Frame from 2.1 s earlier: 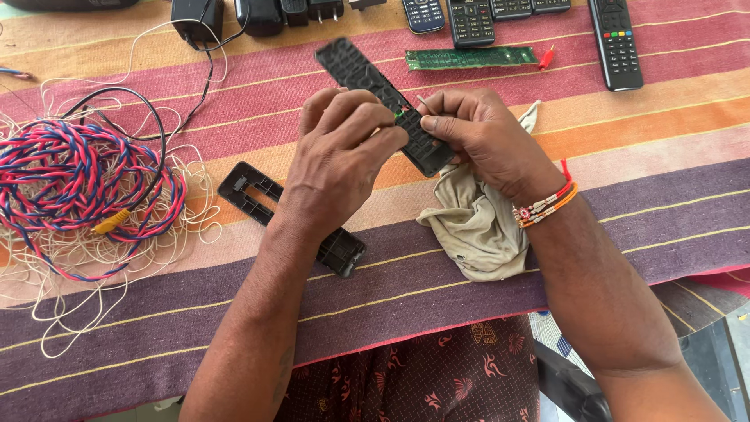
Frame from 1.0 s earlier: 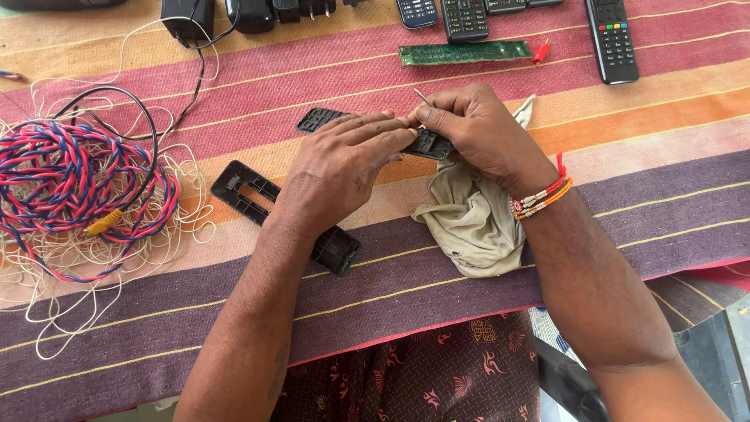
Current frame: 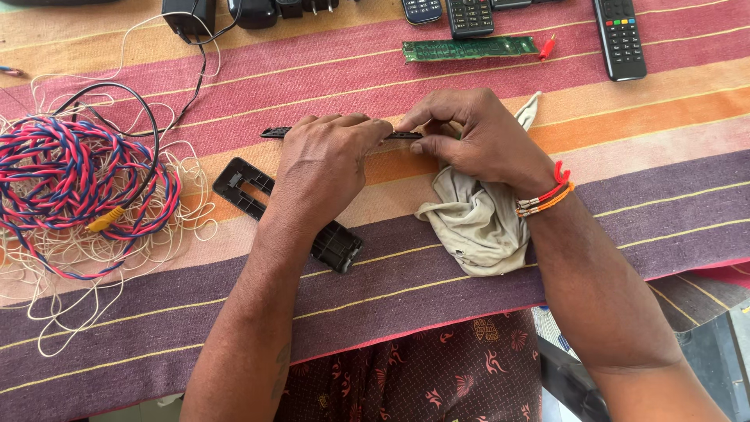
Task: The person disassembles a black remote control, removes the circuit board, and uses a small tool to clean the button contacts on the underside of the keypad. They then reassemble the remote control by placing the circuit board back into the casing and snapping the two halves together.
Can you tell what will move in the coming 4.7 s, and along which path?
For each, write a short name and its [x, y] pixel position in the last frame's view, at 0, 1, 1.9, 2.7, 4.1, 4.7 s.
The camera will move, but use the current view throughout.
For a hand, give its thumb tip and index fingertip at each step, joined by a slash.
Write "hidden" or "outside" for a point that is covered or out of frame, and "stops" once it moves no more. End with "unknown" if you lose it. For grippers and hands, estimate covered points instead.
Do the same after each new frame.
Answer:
black remote front shell with keypad: [342, 134] [338, 122] [335, 138] [338, 150] [357, 140] [358, 142]
left hand: [353, 147]/[386, 123] [351, 116]/[375, 113] [360, 138]/[373, 133] [371, 163]/[376, 154] [343, 172]/[335, 128] [264, 112]/[258, 104]
right hand: [415, 148]/[400, 128] [414, 128]/[403, 118] [398, 159]/[392, 135] [404, 174]/[401, 154] [418, 163]/[413, 138] [408, 155]/[393, 143]

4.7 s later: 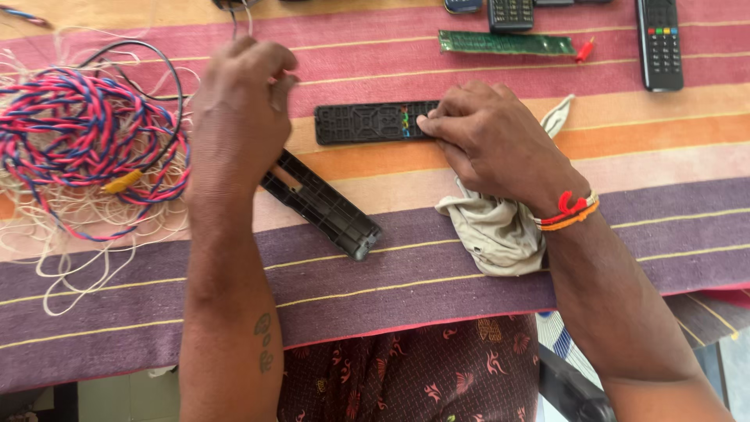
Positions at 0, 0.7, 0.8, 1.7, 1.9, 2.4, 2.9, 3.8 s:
black remote front shell with keypad: [389, 122] [388, 126] [397, 125] [405, 114] stops
thin green-tipped cleaning stick: hidden [480, 93] [481, 60] [467, 111] [468, 111] [466, 94] [465, 85] [463, 106]
left hand: [296, 81]/[290, 72] [347, 149]/[355, 97] [353, 148]/[363, 98] [359, 126]/[369, 80] [355, 120]/[373, 78] [413, 154]/[434, 126] stops
right hand: [439, 140]/[426, 125] [490, 104]/[490, 81] [492, 91]/[488, 68] [463, 115]/[461, 105] [461, 115]/[459, 106] [465, 101]/[458, 91] [461, 93]/[459, 86] [454, 114]/[456, 103]

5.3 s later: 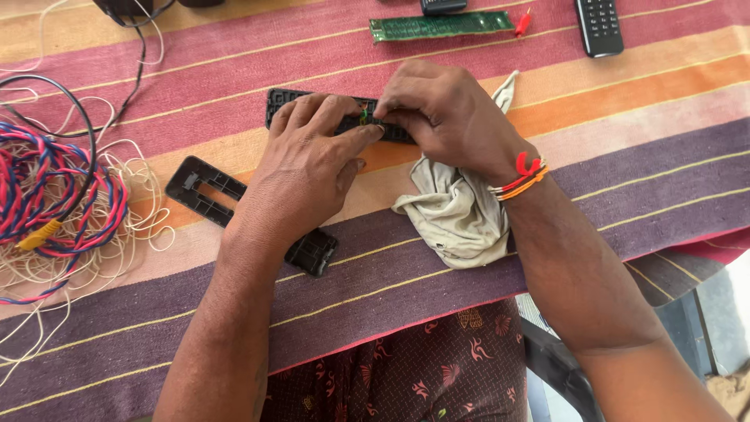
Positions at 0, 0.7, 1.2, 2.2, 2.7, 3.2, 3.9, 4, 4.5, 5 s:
thin green-tipped cleaning stick: hidden [416, 116] [428, 107] [428, 103] [422, 114] [405, 117] [349, 115] [349, 115] [349, 108] [355, 102]
left hand: [361, 161]/[375, 131] [356, 151]/[361, 113] [355, 153]/[357, 116] [294, 134]/[284, 90] [293, 136]/[290, 93] [290, 142]/[279, 90] [289, 142]/[287, 87] [289, 142]/[289, 89] [288, 141]/[288, 92] [290, 136]/[282, 67]
right hand: [390, 118]/[385, 109] [417, 132]/[406, 123] [430, 124]/[420, 112] [430, 112]/[420, 101] [426, 120]/[411, 113] [401, 127]/[396, 116] [349, 122]/[345, 114] [351, 123]/[343, 114] [337, 116]/[346, 105] [342, 106]/[350, 98]

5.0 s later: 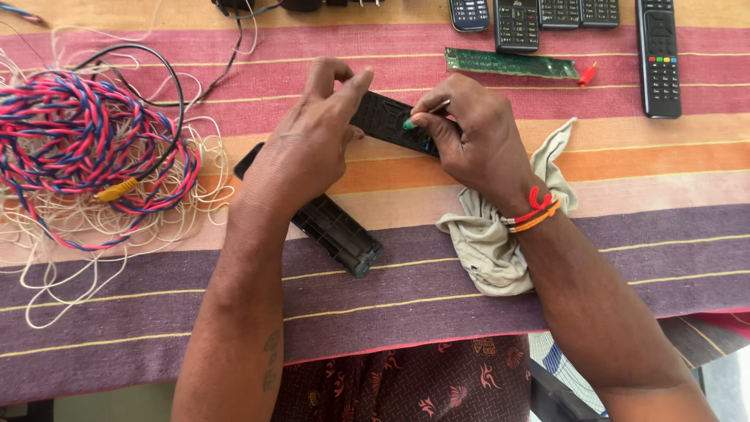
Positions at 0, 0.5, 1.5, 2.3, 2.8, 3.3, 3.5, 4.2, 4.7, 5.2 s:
black remote front shell with keypad: [410, 130] [410, 139] [408, 143] [409, 144] [410, 146] [410, 147] [409, 147] [414, 138] [427, 118] [413, 116]
thin green-tipped cleaning stick: [428, 114] [432, 122] [432, 139] [435, 136] [437, 131] [436, 130] [433, 136] [461, 104] [446, 92] [449, 89]
left hand: [358, 135]/[365, 72] [356, 121]/[348, 90] [350, 117]/[351, 92] [352, 117]/[355, 95] [349, 121]/[352, 96] [352, 119]/[355, 98] [353, 119]/[356, 98] [352, 109]/[362, 86] [378, 90]/[381, 71] [399, 122]/[398, 109]
right hand: [415, 115]/[423, 109] [419, 124]/[426, 119] [422, 143]/[428, 135] [421, 143]/[427, 136] [423, 134]/[430, 127] [422, 136]/[430, 129] [421, 142]/[428, 135] [459, 107]/[477, 75] [426, 134]/[431, 120] [418, 128]/[417, 130]

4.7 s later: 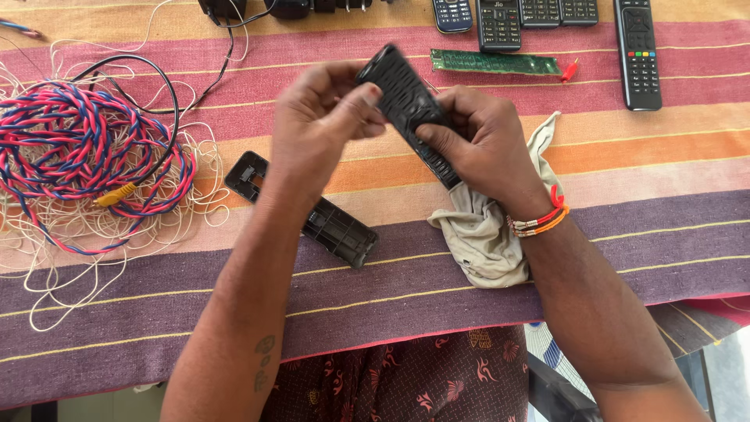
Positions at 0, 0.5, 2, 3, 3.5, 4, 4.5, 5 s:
black remote front shell with keypad: [418, 117] [405, 116] [417, 168] [418, 181] [411, 168] [428, 133] [410, 113] [413, 106]
left hand: [369, 91]/[372, 72] [391, 122]/[391, 109] [395, 119]/[386, 120] [396, 116]/[391, 115] [385, 102]/[381, 101] [417, 138]/[407, 125] [402, 121]/[394, 111] [402, 118]/[396, 97]
right hand: [418, 132]/[422, 119] [411, 127]/[410, 129] [411, 123]/[413, 126] [420, 106]/[420, 126] [411, 125]/[409, 114] [442, 89]/[442, 82] [416, 120]/[424, 69] [424, 111]/[428, 62]

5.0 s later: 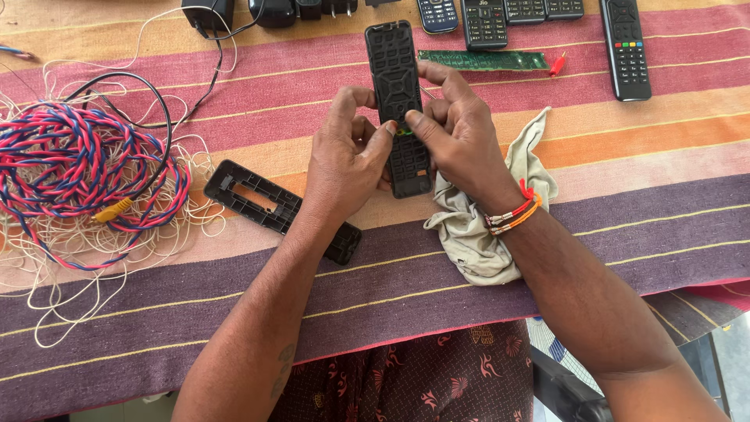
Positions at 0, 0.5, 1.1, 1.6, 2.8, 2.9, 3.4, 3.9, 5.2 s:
black remote front shell with keypad: [398, 110] [390, 103] [381, 106] [368, 89] [369, 85] [369, 87] [369, 87] [390, 76] [381, 54]
left hand: [388, 123]/[381, 102] [381, 119]/[372, 96] [386, 125]/[390, 115] [382, 117]/[381, 100] [357, 96]/[363, 99] [358, 96]/[364, 101] [354, 95]/[365, 89] [377, 114]/[386, 108] [373, 121]/[383, 105]
right hand: [409, 116]/[411, 67] [406, 142]/[403, 79] [399, 155]/[398, 81] [406, 137]/[406, 104] [405, 148]/[420, 110] [412, 130]/[418, 103] [418, 131]/[406, 113] [422, 127]/[415, 107] [435, 135]/[439, 117]

